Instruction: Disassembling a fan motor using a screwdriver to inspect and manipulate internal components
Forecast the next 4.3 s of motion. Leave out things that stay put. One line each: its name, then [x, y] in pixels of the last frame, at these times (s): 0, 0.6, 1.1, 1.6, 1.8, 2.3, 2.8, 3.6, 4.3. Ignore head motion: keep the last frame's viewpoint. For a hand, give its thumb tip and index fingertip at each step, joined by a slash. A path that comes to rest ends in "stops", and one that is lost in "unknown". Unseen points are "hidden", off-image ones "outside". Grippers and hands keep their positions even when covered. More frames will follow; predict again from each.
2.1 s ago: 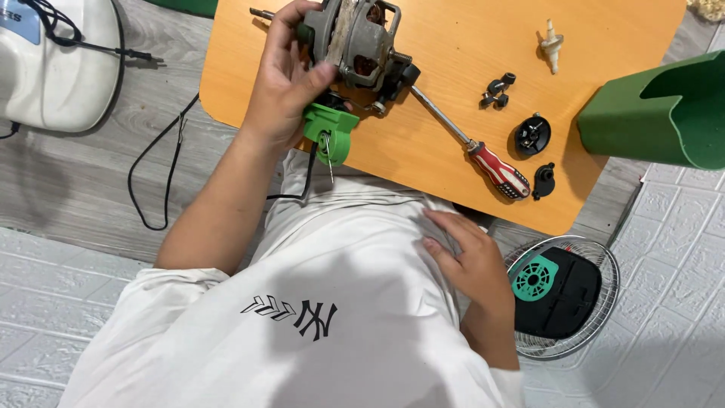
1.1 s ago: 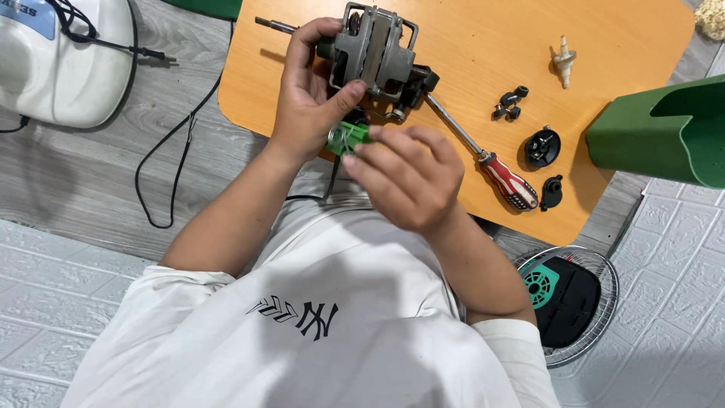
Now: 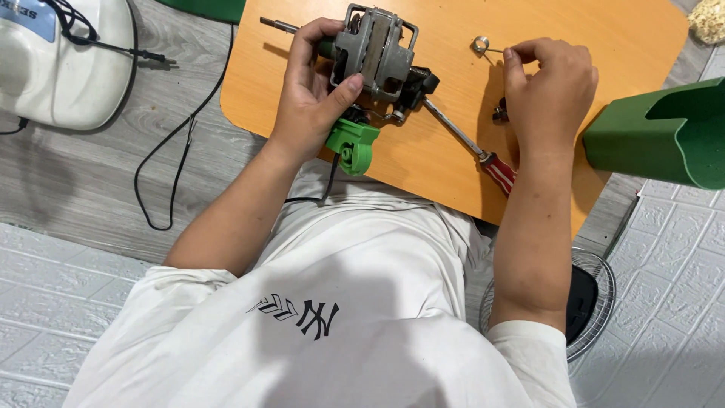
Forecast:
grey fan motor with green bracket and black gearbox: [374, 54] [361, 59] [371, 76] [478, 114] [479, 120] [464, 126] [488, 181] [493, 206] [462, 204]
left hand: [359, 84]/[339, 27] [342, 103]/[326, 25] [363, 169]/[339, 35] [376, 222]/[375, 132] [381, 205]/[381, 149] [361, 151]/[373, 140] [379, 214]/[387, 219] [388, 222]/[390, 223] [362, 244]/[411, 164]
right hand: [513, 52]/[516, 56] [369, 118]/[401, 32] [346, 129]/[400, 34] [417, 145]/[542, 101] [420, 152]/[538, 115] [471, 195]/[480, 103] [498, 183]/[488, 73] [552, 195]/[529, 161] [539, 181]/[509, 184]

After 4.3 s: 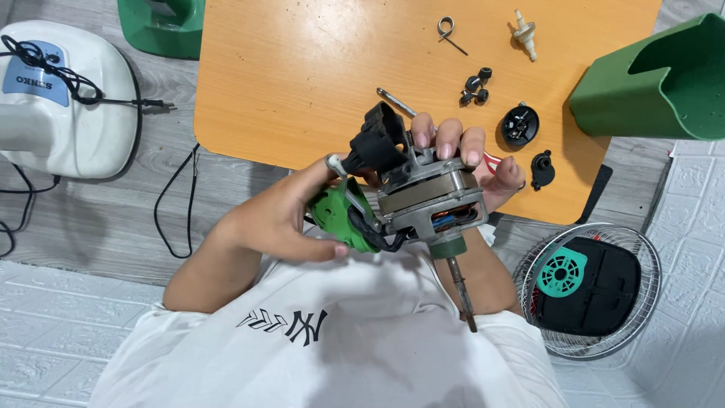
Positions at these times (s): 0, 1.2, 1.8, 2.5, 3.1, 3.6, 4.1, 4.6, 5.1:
grey fan motor with green bracket and black gearbox: [429, 197] [413, 208] [413, 162] [395, 150] [391, 152] [398, 185] [403, 211] [411, 193] [404, 185]
left hand: [339, 249]/[372, 164] [351, 221]/[366, 184] [351, 213]/[352, 177] [355, 227]/[342, 177] [339, 197]/[330, 136] [319, 157]/[340, 143] [330, 170]/[352, 160] [345, 185]/[367, 164] [345, 195]/[356, 164]
right hand: [508, 161]/[470, 170] [496, 170]/[454, 184] [466, 122]/[446, 122] [457, 113]/[428, 111] [447, 132]/[421, 119] [478, 169]/[443, 174] [485, 217]/[450, 210] [482, 174]/[440, 156] [396, 251]/[389, 144]

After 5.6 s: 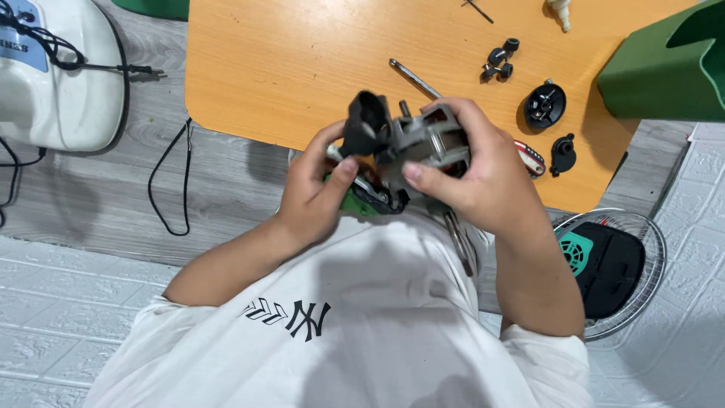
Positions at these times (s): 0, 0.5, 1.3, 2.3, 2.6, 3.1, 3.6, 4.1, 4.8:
grey fan motor with green bracket and black gearbox: [424, 152] [431, 132] [421, 164] [399, 199] [391, 225] [389, 224] [432, 162] [435, 166] [489, 100]
left hand: [350, 159]/[355, 124] [356, 160]/[338, 119] [337, 178]/[366, 123] [351, 217]/[327, 138] [301, 198]/[324, 148] [330, 128]/[370, 131] [347, 65]/[386, 69] [419, 33]/[447, 76] [357, 215]/[403, 141]
right hand: [407, 180]/[423, 110] [415, 132]/[445, 88] [403, 198]/[424, 112] [381, 228]/[397, 154] [378, 253]/[383, 185] [381, 254]/[382, 188] [426, 219]/[425, 121] [432, 222]/[427, 116] [531, 144]/outside

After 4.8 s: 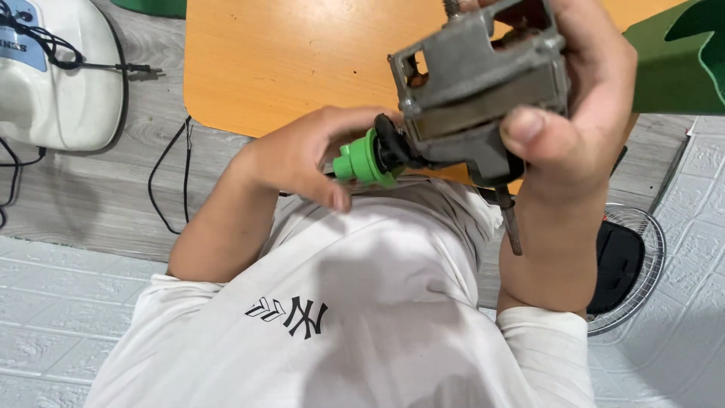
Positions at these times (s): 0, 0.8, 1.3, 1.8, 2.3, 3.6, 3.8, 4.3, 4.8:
grey fan motor with green bracket and black gearbox: [476, 88] [431, 62] [439, 58] [456, 78] [445, 81] [382, 103] [388, 109] [400, 98] [411, 147]
left hand: [349, 206]/[395, 133] [332, 163]/[399, 172] [330, 143]/[379, 113] [364, 182]/[384, 111] [385, 187]/[369, 115] [322, 161]/[349, 105] [331, 154]/[352, 119] [344, 138]/[346, 122] [358, 196]/[353, 109]
right hand: [515, 129]/outside [488, 49]/outside [504, 43]/outside [527, 65]/[475, 18] [499, 80]/[465, 19] [434, 157]/[420, 64] [438, 151]/[427, 59] [440, 121]/[421, 24] [431, 227]/[408, 71]

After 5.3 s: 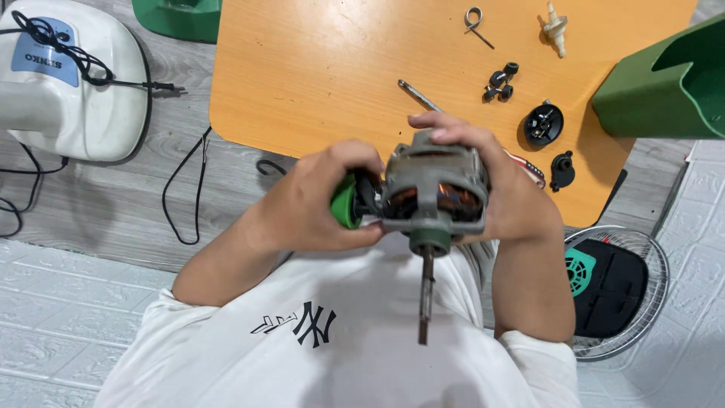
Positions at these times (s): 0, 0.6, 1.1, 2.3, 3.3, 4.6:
grey fan motor with green bracket and black gearbox: [435, 188] [447, 213] [407, 102] [355, 60] [359, 74] [341, 65]
left hand: [376, 223]/[375, 164] [380, 234]/[404, 172] [357, 161]/[384, 68] [345, 103]/[336, 45] [324, 92]/[350, 52] [293, 75]/[329, 33]
right hand: [435, 241]/[438, 141] [442, 263]/[451, 164] [401, 152]/[405, 72] [341, 147]/[378, 131] [370, 176]/[402, 160] [411, 149]/[430, 116]

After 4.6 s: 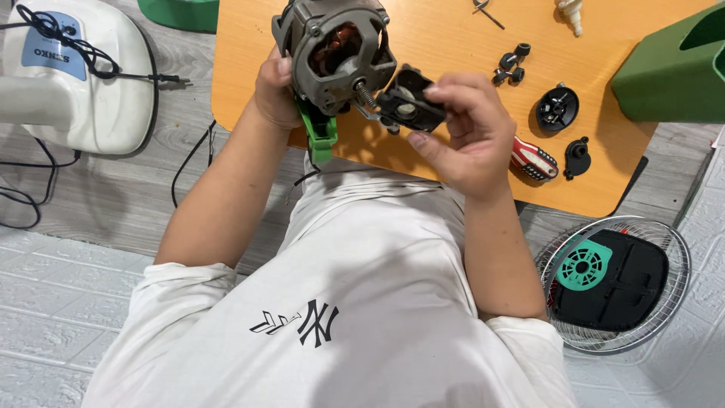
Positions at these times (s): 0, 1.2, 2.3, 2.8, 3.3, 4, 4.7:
grey fan motor with green bracket and black gearbox: [338, 52] [348, 65] [371, 63] [359, 67] [348, 61] [345, 60] [352, 68]
left hand: [290, 65]/[326, 21] [320, 94]/[341, 40] [341, 88]/[367, 32] [318, 61]/[344, 55] [301, 54]/[342, 48] [284, 43]/[349, 39] [310, 93]/[345, 19]
right hand: [410, 136]/[428, 102] [395, 137]/[429, 132] [404, 133]/[427, 72] [357, 164]/[422, 28] [330, 153]/[400, 48] [315, 146]/[397, 52] [347, 145]/[390, 111]

